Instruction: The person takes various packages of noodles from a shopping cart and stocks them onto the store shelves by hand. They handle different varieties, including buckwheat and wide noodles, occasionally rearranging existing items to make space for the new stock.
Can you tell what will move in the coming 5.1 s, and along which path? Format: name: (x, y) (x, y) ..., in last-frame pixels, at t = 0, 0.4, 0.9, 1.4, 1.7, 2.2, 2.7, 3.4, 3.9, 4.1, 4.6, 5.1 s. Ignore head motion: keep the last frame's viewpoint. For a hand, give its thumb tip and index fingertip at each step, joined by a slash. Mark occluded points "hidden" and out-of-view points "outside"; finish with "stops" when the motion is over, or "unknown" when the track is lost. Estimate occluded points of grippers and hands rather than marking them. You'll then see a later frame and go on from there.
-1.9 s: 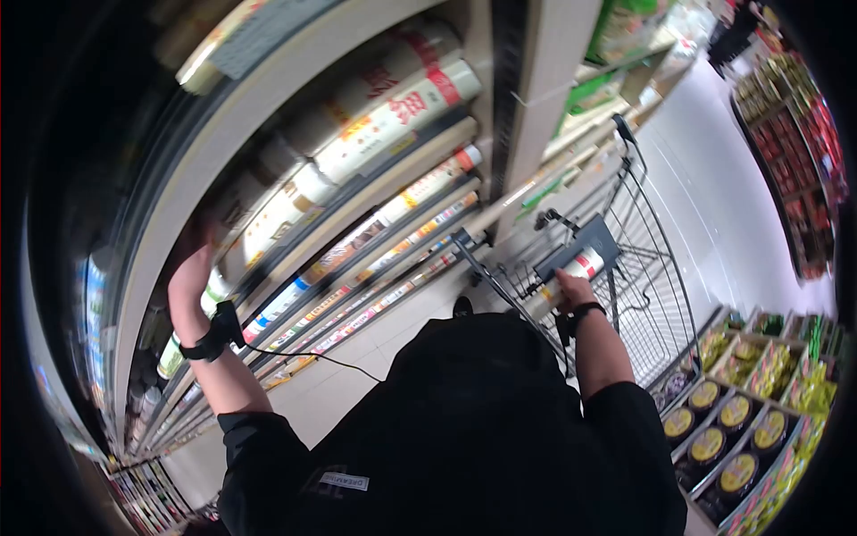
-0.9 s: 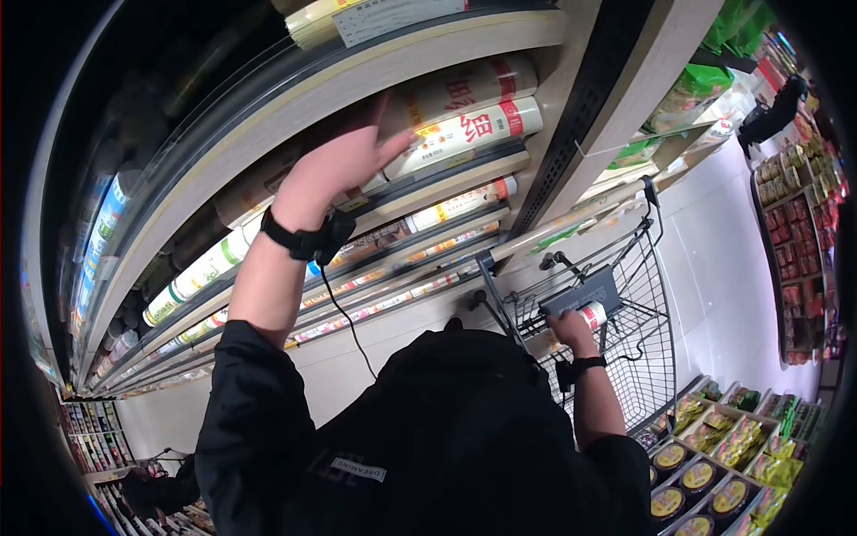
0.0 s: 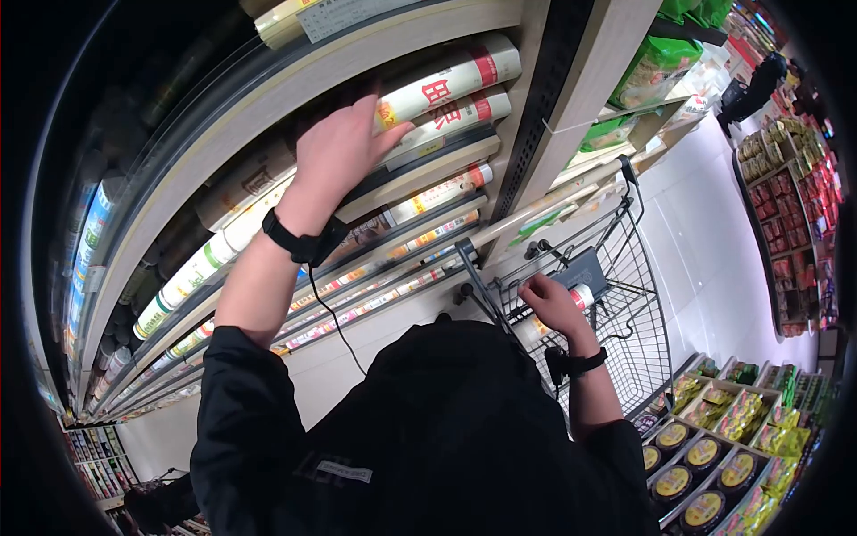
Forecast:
white noodle pack with red band: (428, 88) (477, 192) (550, 281) (544, 295) stops
white noodle pack with gold band: (252, 185) (252, 185) (252, 185) (252, 185) (259, 166) (269, 168) (316, 198) (552, 280) (562, 314) (562, 312) (559, 318) (557, 327)
white noodle pack with gold band: hidden hidden hidden hidden hidden hidden (282, 144) (282, 144) (282, 144) (282, 144) (265, 162) (274, 138)
left hand: (407, 129)/(373, 97) (447, 251)/(427, 187) (508, 285)/(526, 251) (274, 183)/(255, 152) (226, 199)/(203, 173) (249, 215)/(230, 202) (282, 251)/(247, 213) (429, 254)/(430, 216) (244, 188)/(229, 160) (253, 196)/(234, 167) (251, 186)/(232, 161) (255, 156)/(244, 144)
right hand: (520, 292)/(528, 293) (522, 323)/(522, 273) (566, 267)/(553, 273) (542, 282)/(541, 299) (542, 283)/(545, 300) (532, 302)/(548, 321) (492, 308)/(500, 291) (569, 269)/(557, 264) (565, 296)/(590, 313) (558, 301)/(597, 307) (559, 307)/(601, 313) (554, 314)/(602, 314)

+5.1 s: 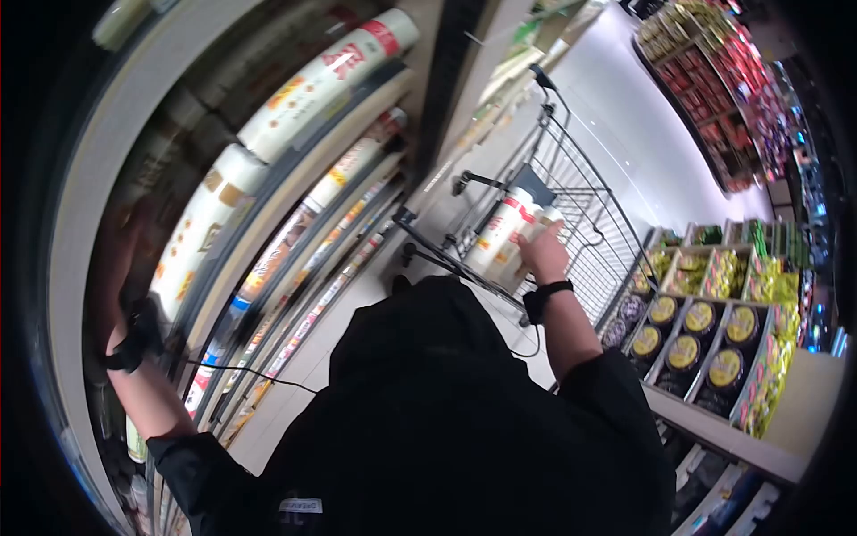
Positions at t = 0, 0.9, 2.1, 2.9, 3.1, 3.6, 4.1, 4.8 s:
white noodle pack with gold band: (526, 249) hidden hidden (539, 232) (535, 233) (472, 286) stops
white noodle pack with gold band: (154, 174) (205, 215) (520, 229) (514, 225) (514, 224) (452, 268) stops
wire shopping cart: (556, 228) (556, 228) (556, 228) (556, 228) (556, 228) (553, 254) (561, 280) (497, 340)
left hand: (145, 206)/(129, 199) (177, 286)/(115, 261) (491, 271)/(493, 239) (488, 279)/(478, 256) (489, 283)/(478, 270) (475, 284)/(469, 271) (447, 303)/(450, 289) (380, 357)/(386, 345)
right hand: (518, 238)/(567, 222) (389, 293)/(366, 195) (516, 201)/(549, 218) (512, 259)/(538, 238) (515, 263)/(538, 240) (559, 318)/(562, 316) (549, 331)/(545, 334) (491, 381)/(491, 384)

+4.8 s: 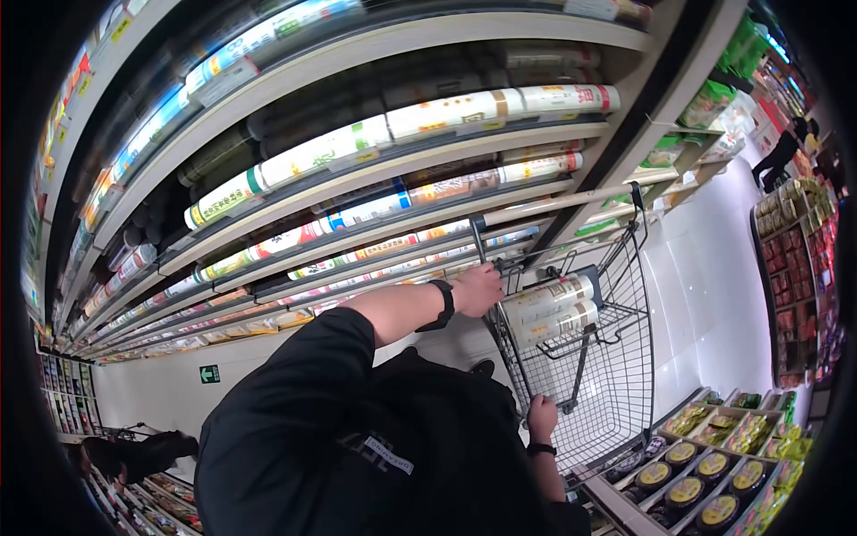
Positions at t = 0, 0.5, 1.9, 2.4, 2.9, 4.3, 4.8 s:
wide noodle pack with light green band: (324, 151) (324, 151) (308, 158) (305, 158) (308, 158) (302, 148) (372, 150)
wire shopping cart: (576, 342) (536, 347) (530, 352) stops
left hand: (481, 305)/(490, 300) (401, 269)/(418, 264) (299, 167)/(297, 155) (299, 164)/(299, 146) (304, 167)/(301, 149) (299, 171)/(294, 149) (346, 189)/(333, 141)
right hand: (540, 395)/(534, 403) (501, 403)/(501, 410) (370, 144)/(363, 112) (362, 138)/(352, 113) (361, 136)/(370, 111) (324, 108)/(354, 95) (374, 166)/(413, 141)

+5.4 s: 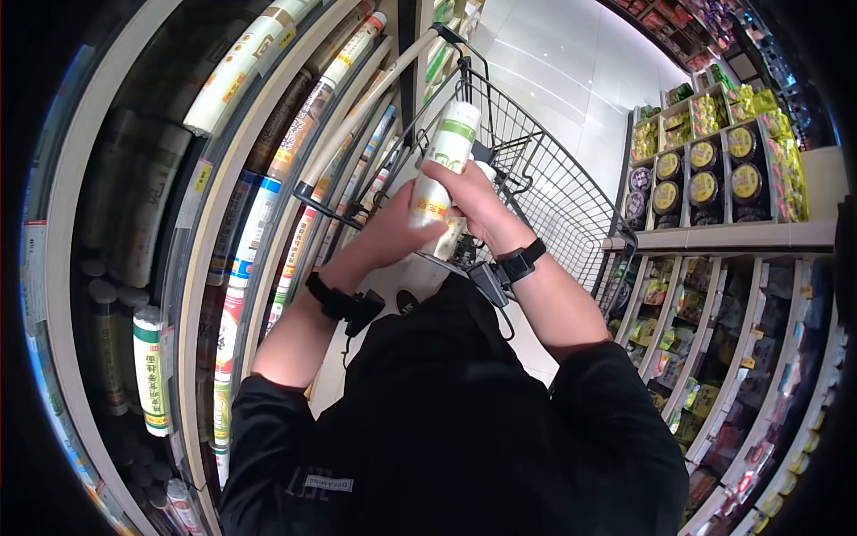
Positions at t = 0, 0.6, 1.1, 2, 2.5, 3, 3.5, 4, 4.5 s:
wide noodle pack with light green band: (443, 163) (449, 147) (495, 121) (481, 129) (474, 130) (480, 129) (487, 127) stops
wide noodle pack with light green band: (150, 201) (150, 201) (150, 201) (150, 201) (150, 201) (150, 201) (176, 205) (242, 289) (509, 85)
wire shopping cart: (502, 201) (502, 201) (491, 206) (478, 191) (467, 188) (476, 177) stops
left hand: (447, 231)/(426, 180) (454, 200)/(445, 170) (354, 223)/(341, 204) (355, 226)/(342, 193) (353, 228)/(344, 201) (180, 320)/(161, 306) (177, 357)/(135, 350) (155, 352)/(130, 342) (334, 224)/(330, 183)
right hand: (427, 166)/(426, 166) (440, 141)/(440, 146) (505, 137)/(506, 124) (490, 123)/(482, 116) (478, 130)/(480, 123) (138, 233)/(130, 199) (170, 232)/(145, 216) (219, 295)/(179, 288) (499, 72)/(511, 74)

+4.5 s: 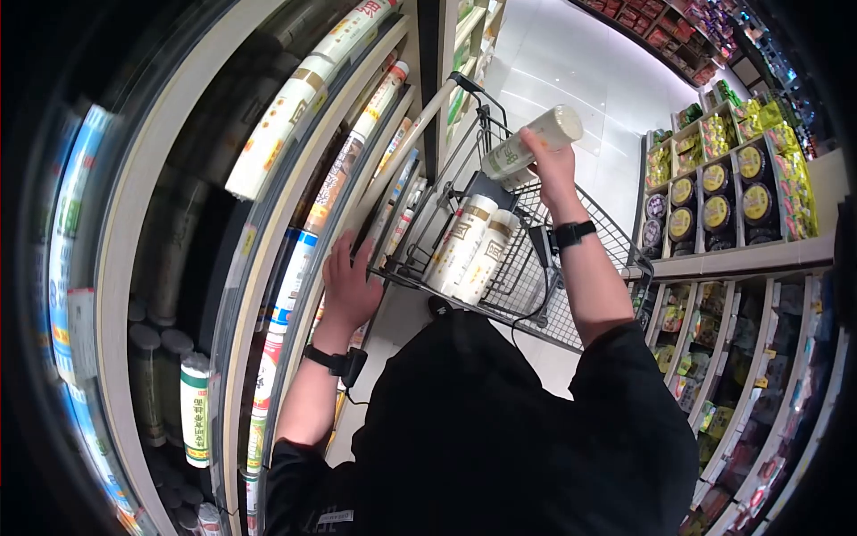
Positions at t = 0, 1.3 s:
wide noodle pack with light green band: (532, 143) (499, 143)
right hand: (523, 134)/(533, 132) (484, 128)/(508, 110)

